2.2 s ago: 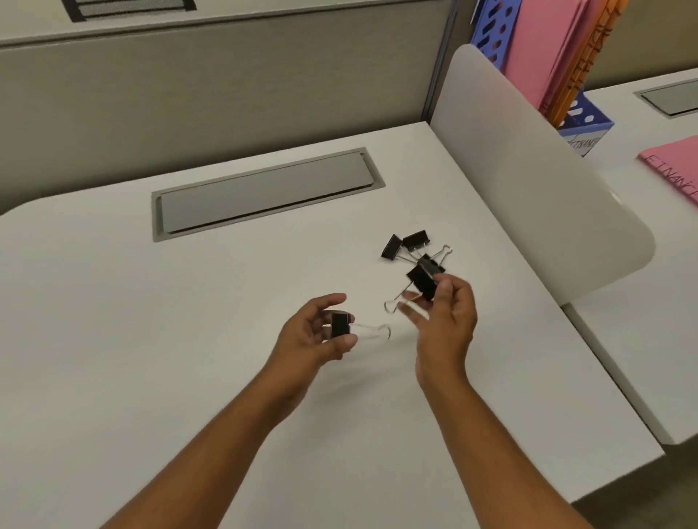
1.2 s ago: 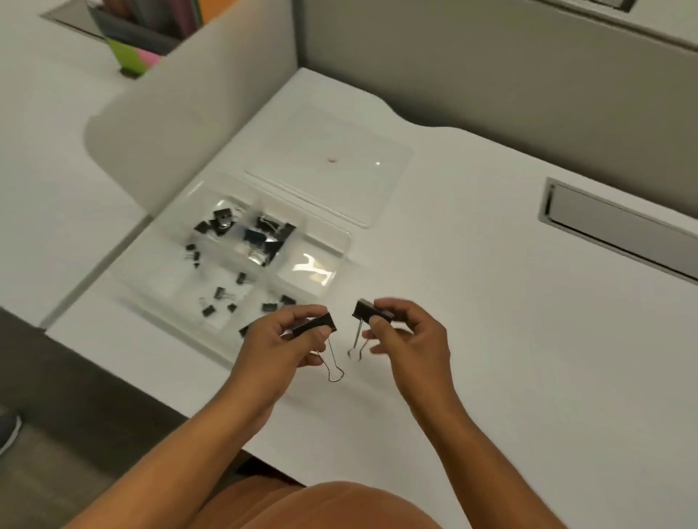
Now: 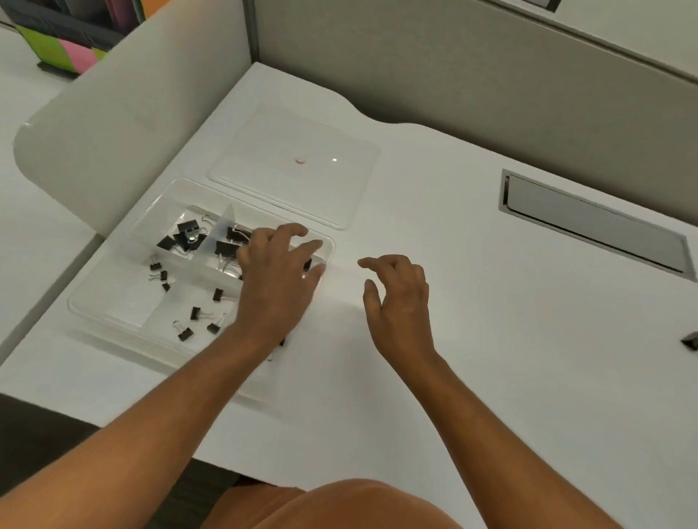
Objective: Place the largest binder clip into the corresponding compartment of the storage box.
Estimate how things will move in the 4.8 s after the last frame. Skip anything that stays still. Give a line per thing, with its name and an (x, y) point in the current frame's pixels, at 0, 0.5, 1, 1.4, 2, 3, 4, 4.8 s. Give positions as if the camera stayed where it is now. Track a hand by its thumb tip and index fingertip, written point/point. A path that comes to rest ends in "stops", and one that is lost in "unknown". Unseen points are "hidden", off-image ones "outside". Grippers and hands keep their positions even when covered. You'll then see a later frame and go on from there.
large black binder clip: (274, 264) (282, 278) stops
large black binder clip: (690, 341) (690, 341) (690, 341) (694, 344) (671, 319) (614, 381) (229, 302) (242, 285)
large black binder clip: outside outside outside outside outside (669, 405) (327, 251) hidden
large black binder clip: outside outside outside outside outside (628, 375) (265, 269) (277, 264)
left hand: (320, 268)/(318, 249) (540, 380)/(547, 346) outside outside (683, 323)/outside (674, 389)/(659, 387) (254, 277)/(258, 278) (264, 261)/(267, 254)
right hand: (374, 286)/(362, 264) (565, 365)/(570, 339) outside outside outside (648, 393)/(651, 372) (324, 253)/(321, 238) (281, 251)/(270, 242)

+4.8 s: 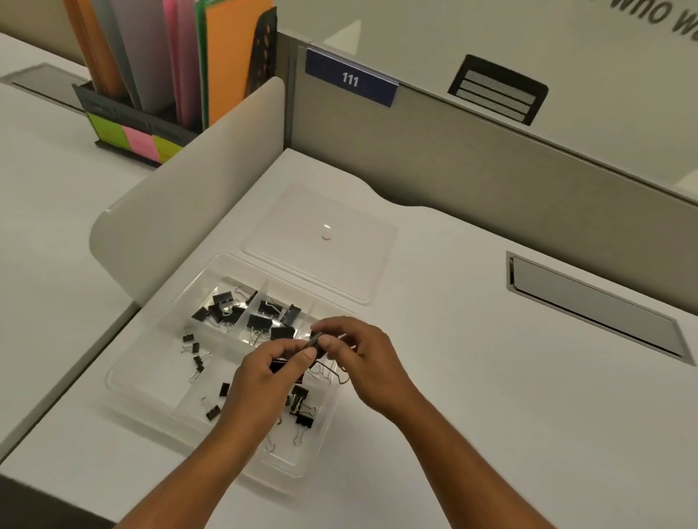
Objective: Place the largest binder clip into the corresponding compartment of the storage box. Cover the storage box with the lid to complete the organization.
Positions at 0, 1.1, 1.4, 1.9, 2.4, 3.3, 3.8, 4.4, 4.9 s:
large black binder clip: (281, 365) (299, 341) (335, 333) (336, 345) (335, 330) (335, 330) (335, 330) hidden hidden
clear plastic lid with red dot: (325, 238) (325, 238) (325, 238) (325, 238) (325, 238) (325, 238) (325, 239) (323, 276) (283, 355)
left hand: (311, 345)/(311, 337) (315, 338)/(308, 328) (347, 334)/(345, 329) (337, 350)/(346, 329) (206, 332)/(198, 306) (247, 239)/(250, 226) (269, 206)/(271, 195) (222, 201)/(250, 197) (196, 318)/(194, 303)
right hand: (326, 335)/(315, 325) (331, 338)/(327, 319) (366, 359)/(352, 339) (363, 363)/(356, 340) (343, 375)/(352, 335) (371, 287)/(382, 272) (382, 244)/(396, 252) (422, 288)/(428, 275) (366, 390)/(390, 373)

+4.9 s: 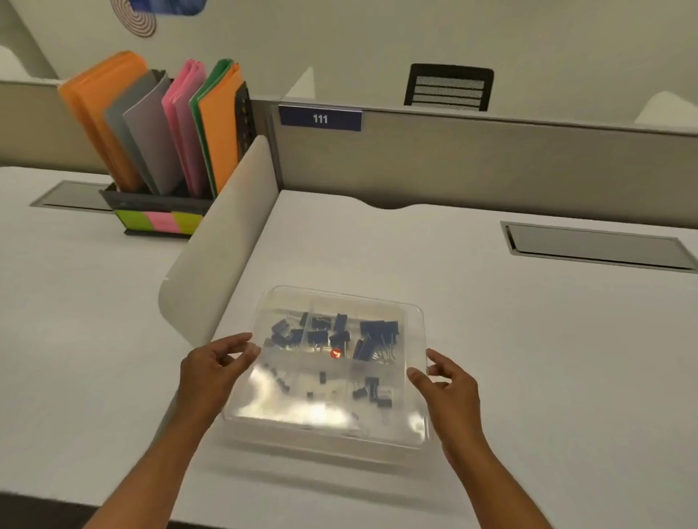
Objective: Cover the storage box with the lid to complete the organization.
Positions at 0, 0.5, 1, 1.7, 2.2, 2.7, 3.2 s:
clear plastic lid with red dot: (334, 360) (325, 359) (320, 365) (324, 358) stops
left hand: (256, 346)/(250, 335) (245, 355)/(239, 351) (236, 356)/(232, 351) (237, 350)/(245, 346) (238, 324)/(243, 323) (269, 275)/(274, 289) (265, 273)/(267, 295)
right hand: (412, 367)/(428, 349) (394, 377)/(413, 350) (397, 402)/(408, 383) (404, 394)/(398, 395) (410, 366)/(409, 364) (394, 291)/(395, 316) (392, 293)/(395, 318)

